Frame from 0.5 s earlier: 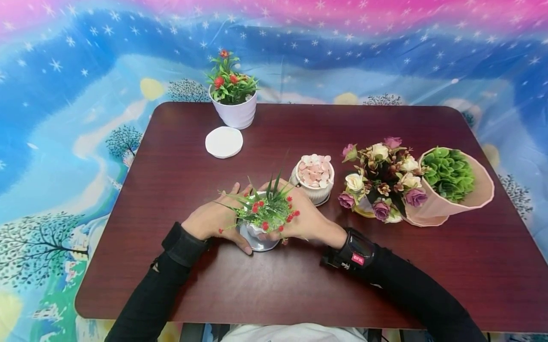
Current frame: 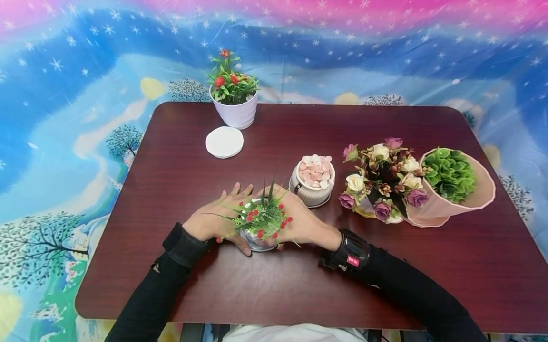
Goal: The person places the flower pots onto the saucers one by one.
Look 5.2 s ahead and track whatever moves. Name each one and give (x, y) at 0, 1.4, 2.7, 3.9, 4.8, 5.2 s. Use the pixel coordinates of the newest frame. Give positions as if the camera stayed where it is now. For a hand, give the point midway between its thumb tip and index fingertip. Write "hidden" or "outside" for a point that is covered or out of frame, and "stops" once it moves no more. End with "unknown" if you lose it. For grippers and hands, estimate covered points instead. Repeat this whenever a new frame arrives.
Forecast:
small white pot with grass and red flowers: (262, 223) (267, 184) stops
shiny gray saucer: (260, 232) (266, 194) stops
white saucer: (224, 142) (224, 142) (227, 145) (218, 191) stops
left hand: (259, 223) (259, 187) (225, 143) (217, 194) (204, 130) (210, 111)
right hand: (263, 221) (437, 155) (514, 147) (487, 148) (477, 148) (477, 149)

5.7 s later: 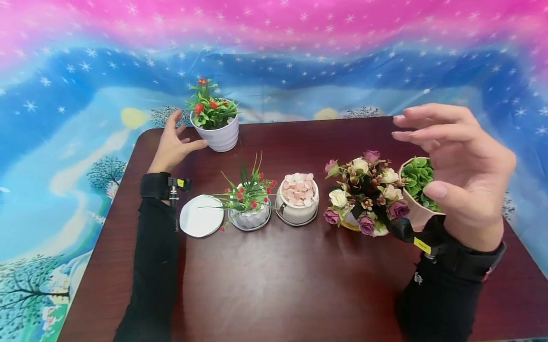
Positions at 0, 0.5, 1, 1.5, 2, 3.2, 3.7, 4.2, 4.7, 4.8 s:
white ribbed pot with orange flowers: (216, 127) (216, 127) (216, 128) (215, 130) (195, 128) (191, 160) (190, 168) (177, 180) (181, 191) (181, 192)
left hand: (192, 124) (205, 119) (208, 120) (206, 121) (189, 118) (181, 152) (178, 160) (167, 174) (171, 184) (172, 186)
right hand: (429, 163) (441, 167) (433, 170) (429, 145) (429, 120) (416, 152) stops

